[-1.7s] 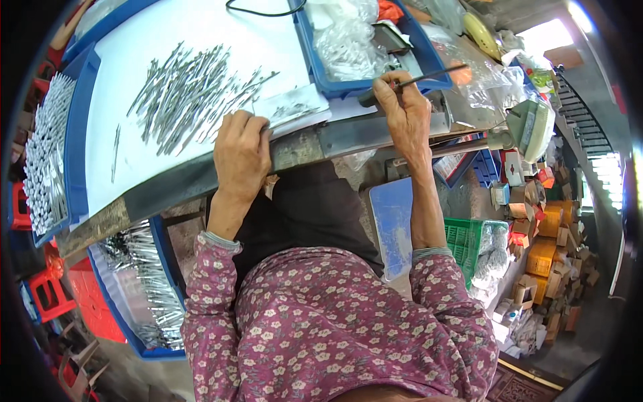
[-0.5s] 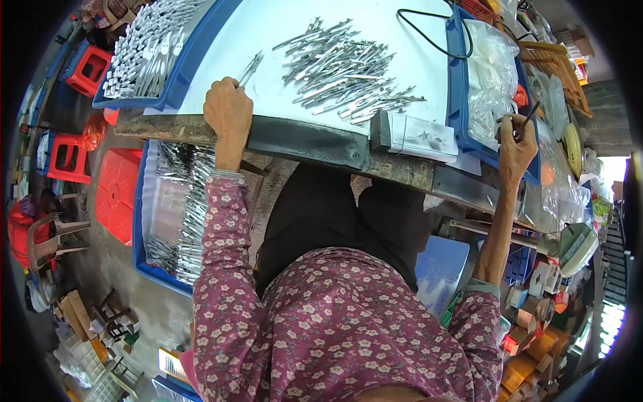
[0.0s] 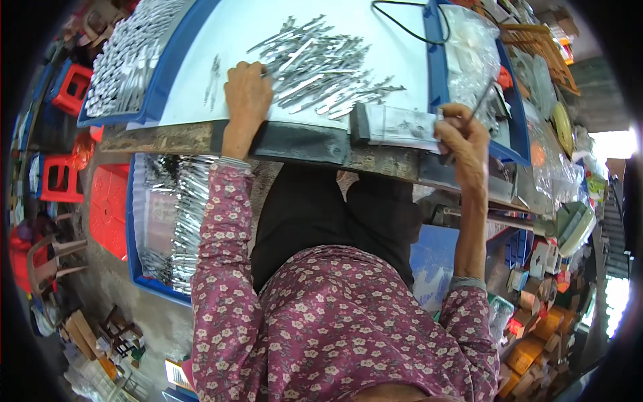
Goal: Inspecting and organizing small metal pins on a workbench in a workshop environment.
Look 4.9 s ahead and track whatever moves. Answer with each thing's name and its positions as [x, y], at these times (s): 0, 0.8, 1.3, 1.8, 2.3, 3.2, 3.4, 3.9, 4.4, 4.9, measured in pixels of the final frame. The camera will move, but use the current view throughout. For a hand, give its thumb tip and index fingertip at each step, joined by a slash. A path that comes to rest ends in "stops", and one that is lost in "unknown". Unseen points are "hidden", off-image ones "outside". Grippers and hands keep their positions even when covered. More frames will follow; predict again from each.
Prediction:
metal file with dark handle: [470, 119] [449, 123] [469, 141] [423, 164] [404, 181] [410, 149] [408, 146] [444, 104] [474, 140] [474, 136]
slim metal pin: [275, 68] [261, 61] [380, 116] [392, 142] [390, 143] [395, 132] [392, 130] [393, 132] [398, 134] [398, 137]
small clear plastic cap: [439, 117] [414, 128] [424, 130] [402, 151] [398, 152] [406, 135] hidden hidden hidden hidden
left hand: [267, 78]/[262, 74] [246, 70]/[244, 67] [351, 106]/[353, 97] [382, 126]/[382, 126] [382, 125]/[383, 131] [385, 125]/[386, 126] [380, 130]/[382, 125] [378, 132]/[377, 130] stops
right hand: [437, 124]/[440, 111] [415, 138]/[416, 118] [434, 136]/[427, 124] [417, 157]/[410, 139] [409, 166]/[407, 150] [420, 148]/[413, 136] [418, 142]/[411, 131] [415, 104]/[414, 96] [431, 118]/[443, 109] [438, 121]/[452, 117]

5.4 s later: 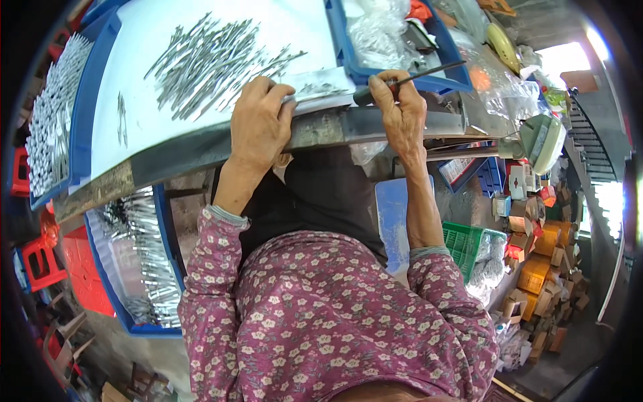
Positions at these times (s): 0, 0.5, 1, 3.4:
metal file with dark handle: [407, 80] [375, 43] [366, 42] [361, 49]
slim metal pin: [313, 98] [294, 91] [153, 117] hidden
left hand: [289, 102]/[288, 93] [268, 101]/[267, 95] [148, 128]/[146, 127] outside
right hand: [373, 80]/[379, 81] [382, 54]/[381, 48] [378, 56]/[382, 53] [377, 59]/[377, 55]

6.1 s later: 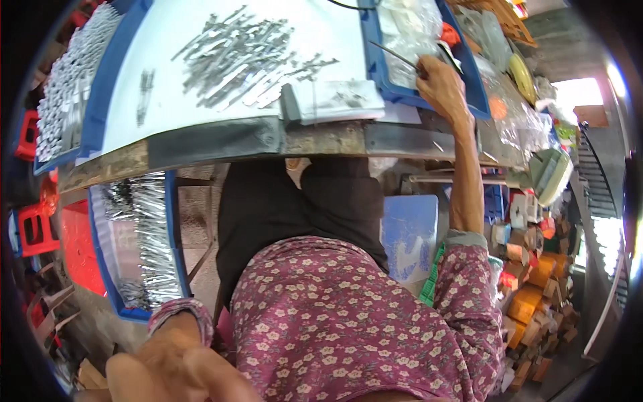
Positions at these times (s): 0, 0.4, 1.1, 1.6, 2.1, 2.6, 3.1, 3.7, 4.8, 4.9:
metal file with dark handle: [407, 62] [417, 58] [389, 67] [379, 74] [385, 81] [341, 148] [340, 150] [345, 107] [364, 73] [400, 64]
slim metal pin: hidden hidden [193, 44] [187, 43] [267, 82] [309, 106] [311, 112] [322, 100] [320, 108] [327, 106]
small clear plastic cap: hidden hidden [359, 83] [343, 84] [344, 88] [321, 112] [322, 116] hidden hidden hidden
right hand: [423, 77]/[424, 71] [427, 77]/[429, 72] [364, 95]/[366, 88] [349, 100]/[349, 91] [351, 104]/[351, 91] [347, 126]/[335, 111] [350, 135]/[337, 117] [355, 110]/[343, 95] [333, 87]/[346, 83] [360, 72]/[369, 69]

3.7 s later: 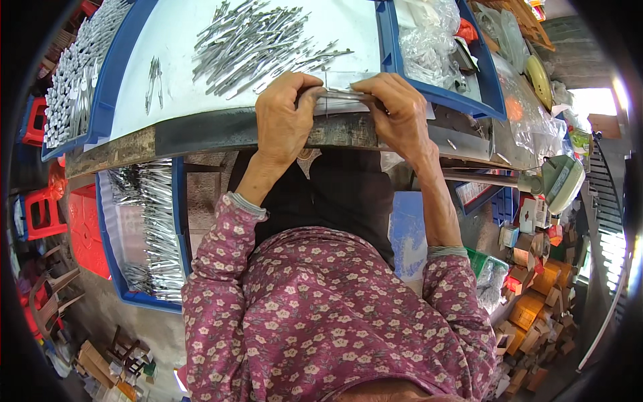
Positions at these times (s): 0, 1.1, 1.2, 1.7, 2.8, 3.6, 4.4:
metal file with dark handle: [360, 98] [380, 65] [417, 58] [438, 90] [413, 56] [457, 43] [449, 69]
slim metal pin: [337, 90] [335, 98] [341, 97] [345, 94] [186, 99] [159, 71] hidden
left hand: [319, 91]/[317, 87] [320, 96]/[319, 94] [317, 96]/[317, 94] [316, 96]/[316, 90] [186, 103]/[184, 101] [164, 81]/[166, 74] [205, 53]/[206, 49]
right hand: [369, 102]/[358, 86] [349, 78]/[362, 75] [376, 64]/[386, 62] [404, 86]/[409, 88] [426, 68]/[428, 65] [441, 58]/[441, 46] [411, 78]/[407, 62]

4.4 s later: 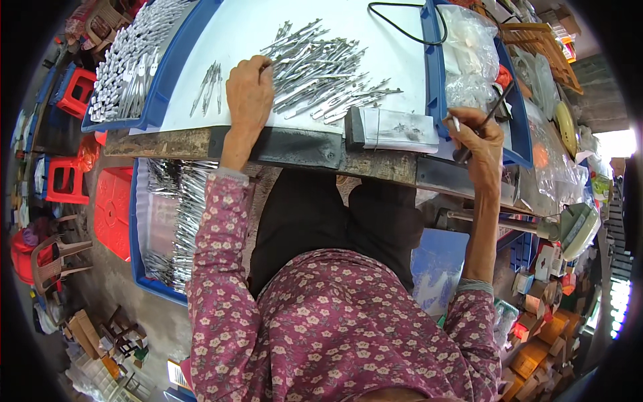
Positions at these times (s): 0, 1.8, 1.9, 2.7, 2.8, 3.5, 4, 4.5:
metal file with dark handle: [486, 120] [397, 189] [397, 189] [406, 139] [411, 130] [449, 102] [482, 113] [486, 136]
slim metal pin: [278, 60] [382, 145] [382, 145] [387, 128] [388, 129] [390, 133] [392, 133] [397, 132]
small clear plastic cap: [455, 123] [389, 149] [389, 149] hidden hidden hidden hidden hidden
left hand: [268, 69]/[270, 65] [376, 133]/[388, 130] [377, 133]/[388, 131] [370, 128]/[376, 119] [369, 128]/[372, 122] [369, 130]/[369, 129] [369, 130]/[368, 129] [370, 129]/[373, 121]
right hand: [453, 125]/[451, 109] [408, 172]/[402, 154] [408, 172]/[401, 154] [415, 138]/[406, 129] [413, 130]/[406, 121] [409, 106]/[418, 97] [448, 103]/[451, 102] [460, 128]/[460, 129]

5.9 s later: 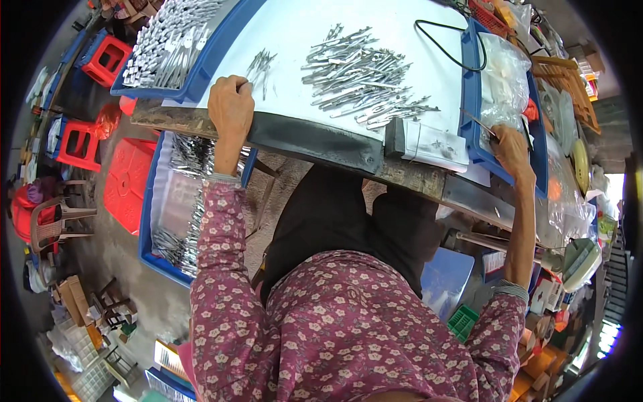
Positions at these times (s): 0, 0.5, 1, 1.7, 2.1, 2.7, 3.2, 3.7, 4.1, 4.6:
metal file with dark handle: [485, 129] [486, 130] [490, 134] [514, 123] [525, 141] [472, 181] [425, 207] [424, 197] [440, 155] [482, 129]
slim metal pin: hidden hidden [336, 63] [329, 64] [338, 62] [417, 160] [416, 151] [410, 149] [423, 141] [422, 145]
small clear plastic cap: hidden hidden hidden hidden [498, 133] [444, 147] [423, 159] [417, 158] hidden hidden
left hand: [248, 84]/[245, 85] [244, 77]/[243, 74] [334, 77]/[328, 74] [316, 71]/[316, 65] [316, 66]/[317, 58] [413, 125]/[411, 132] [406, 124]/[407, 136] [402, 125]/[405, 139] [411, 139]/[410, 137] [403, 140]/[405, 135]
right hand: [500, 143]/[495, 138] [496, 144]/[493, 135] [498, 146]/[498, 139] [505, 132]/[506, 129] [499, 139]/[498, 129] [454, 167]/[456, 152] [431, 182]/[432, 160] [432, 185]/[427, 162] [449, 159]/[440, 143] [450, 119]/[447, 107]

